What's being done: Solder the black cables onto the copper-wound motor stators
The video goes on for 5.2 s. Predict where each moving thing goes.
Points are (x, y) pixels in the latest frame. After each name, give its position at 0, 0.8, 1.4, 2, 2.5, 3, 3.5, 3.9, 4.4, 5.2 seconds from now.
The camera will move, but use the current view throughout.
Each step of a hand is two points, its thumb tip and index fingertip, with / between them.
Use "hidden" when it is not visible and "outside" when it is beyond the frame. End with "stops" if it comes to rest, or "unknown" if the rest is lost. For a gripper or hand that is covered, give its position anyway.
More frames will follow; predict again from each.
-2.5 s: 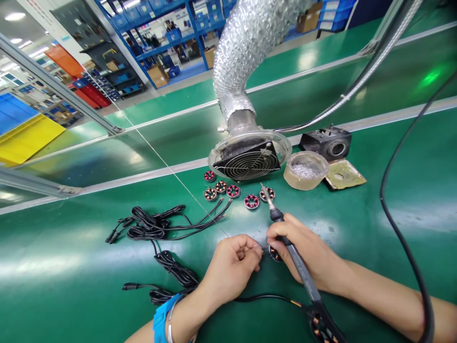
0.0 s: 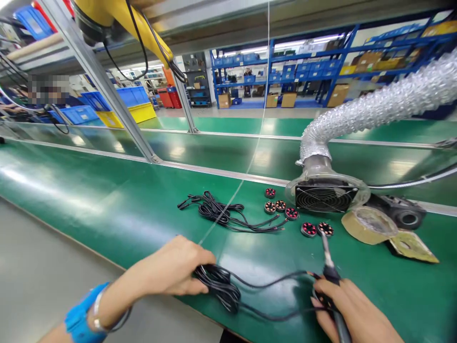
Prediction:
soldering iron: (333, 291) (259, 143) (321, 243) (326, 263) (359, 291) (366, 285) (355, 274) (353, 288) (361, 302) (351, 301)
solder wire: (221, 213) (224, 171) (214, 189) (254, 186) (265, 169) (257, 155) (249, 146) (287, 205) (284, 199) (290, 209)
copper-wound stator: (319, 295) (270, 198) (247, 153) stops
copper-wound stator: (326, 230) hidden hidden hidden (329, 256) (326, 259) (326, 261) (322, 272) (328, 292) (324, 289)
pair of copper-wound stators: (270, 200) (270, 200) (270, 200) (270, 200) (270, 202) (263, 185) (266, 164) (246, 162) stops
bundled black cable: (218, 278) (219, 144) stops
bundled black cable: (225, 293) (218, 148) stops
bundled black cable: (213, 215) (215, 213) (213, 240) (216, 241) (216, 241) (216, 241) (210, 240) (206, 239) (209, 241) (217, 240)
bundled black cable: (213, 206) (218, 208) (215, 232) (208, 223) stops
left hand: (205, 287)/(207, 276) (219, 191)/(220, 197) (209, 223)/(213, 225) (256, 214)/(258, 214) (277, 201)/(275, 196) (267, 195)/(261, 185) (272, 170)/(260, 157) (298, 235)/(296, 249) (340, 286)/(320, 281) (328, 278)/(315, 283)
right hand: (321, 305)/(314, 289) (249, 153)/(253, 148) (305, 224)/(297, 217) (318, 252)/(309, 251) (339, 285)/(335, 276) (346, 293)/(340, 286) (341, 287)/(334, 282) (336, 284)/(329, 273) (341, 303)/(336, 280) (336, 299)/(333, 281)

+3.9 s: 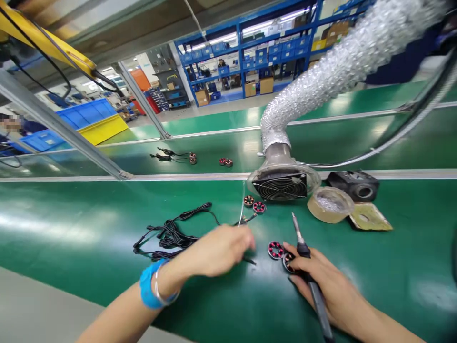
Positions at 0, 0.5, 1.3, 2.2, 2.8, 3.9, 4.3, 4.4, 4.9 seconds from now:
soldering iron: (311, 276) (317, 290) (310, 290) (324, 294) (333, 286) (309, 300) (324, 289) (323, 291) (320, 292)
solder wire: (242, 205) (245, 198) (250, 207) (237, 210) (244, 202) (238, 206) (239, 207) (233, 211) (236, 205)
copper-wound stator: (290, 262) (295, 284) (294, 280) (301, 279) (300, 280) (296, 278) stops
bundled black cable: (166, 255) (173, 256) (181, 253) (183, 262) (195, 273) (195, 275) (193, 274) stops
left hand: (251, 235)/(253, 249) (297, 278)/(282, 275) (286, 271)/(276, 279) (250, 272)/(248, 276) (297, 272)/(288, 291) (284, 275)/(281, 286) (284, 272)/(280, 283) (286, 271)/(280, 283) (280, 259)/(276, 268)
right hand: (298, 274)/(288, 265) (302, 293)/(293, 272) (298, 290)/(291, 274) (300, 290)/(301, 273) (302, 274)/(307, 264) (293, 286)/(286, 286) (300, 273)/(297, 266) (299, 274)/(294, 268) (299, 290)/(297, 267)

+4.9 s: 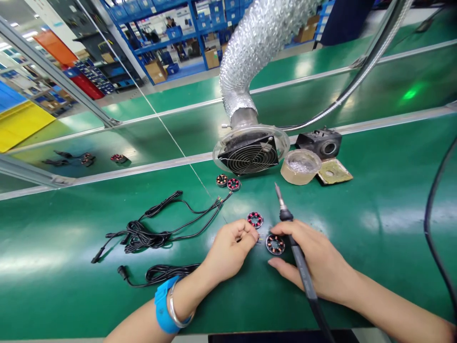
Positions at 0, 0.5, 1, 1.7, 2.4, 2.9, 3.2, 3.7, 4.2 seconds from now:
soldering iron: (297, 252) (344, 265) (349, 260) (347, 272) (288, 254) (290, 259) (294, 252) (300, 257) (350, 262)
solder wire: (205, 189) (206, 189) (210, 193) (211, 193) (206, 194) (205, 194) (205, 198) (203, 199) (202, 200)
left hand: (258, 233)/(255, 241) (257, 233)/(256, 242) (258, 234)/(258, 243) (259, 233)/(258, 244) (261, 235)/(257, 249) (262, 235)/(257, 251) (259, 238)/(257, 249) (258, 236)/(255, 248) (258, 237)/(253, 249)
right hand: (279, 256)/(274, 236) (315, 255)/(305, 231) (317, 251)/(309, 239) (320, 266)/(308, 250) (275, 242)/(259, 238) (276, 247)/(262, 241) (274, 246)/(267, 237) (282, 245)/(272, 234) (321, 257)/(312, 244)

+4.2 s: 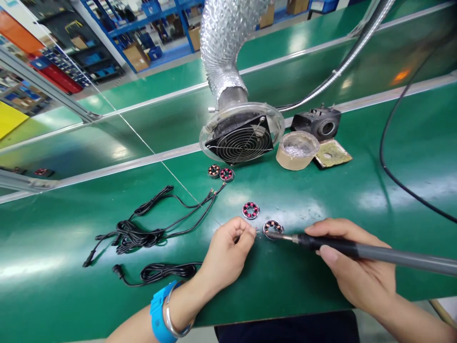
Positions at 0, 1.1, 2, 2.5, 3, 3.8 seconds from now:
soldering iron: (351, 249) (352, 257) (352, 260) (353, 254) (288, 246) (297, 252)
right hand: (320, 245)/(311, 232) (323, 253)/(314, 241) (323, 256)/(313, 243) (327, 252)/(319, 235) (270, 232)/(257, 231) (276, 244)/(266, 240)

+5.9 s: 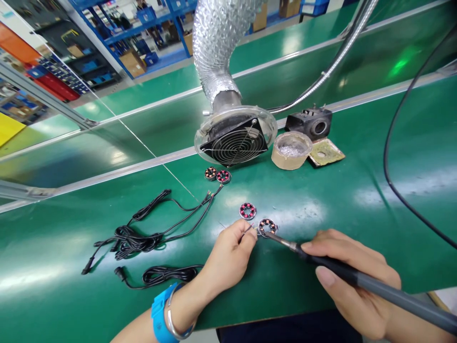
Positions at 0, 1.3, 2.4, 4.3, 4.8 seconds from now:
soldering iron: (350, 274) (284, 235) (287, 233) (276, 218) (251, 189)
left hand: (256, 229)/(248, 246) (256, 231)/(257, 241) (253, 234)/(249, 243) unknown
right hand: (324, 264)/(307, 250) (270, 231)/(256, 228) (272, 233)/(264, 229) (256, 237)/(254, 213) (245, 220)/(241, 205)

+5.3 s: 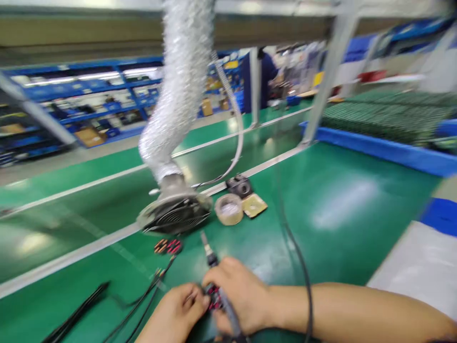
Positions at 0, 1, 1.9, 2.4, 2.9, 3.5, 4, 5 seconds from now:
soldering iron: (222, 295) (226, 293) (227, 289) (223, 288) (225, 282) (227, 281) (225, 291) (221, 289)
solder wire: (132, 260) (130, 268) (144, 250) (141, 276) (141, 274) (137, 259) (136, 267) (140, 265)
pink copper-wound stator: (214, 297) (213, 303) (203, 293) hidden hidden hidden hidden hidden
left hand: (217, 294)/(200, 315) (209, 301)/(201, 318) (196, 325)/(188, 332) (198, 300)/(198, 325) (195, 293)/(201, 307) (197, 294)/(199, 311) (196, 294)/(200, 312) (197, 294)/(194, 311)
right hand: (214, 320)/(205, 289) (224, 306)/(208, 294) (211, 301)/(206, 290) (208, 310)/(201, 298) (205, 301)/(206, 280) (206, 296)/(206, 283) (208, 301)/(205, 292) (205, 291)/(196, 292)

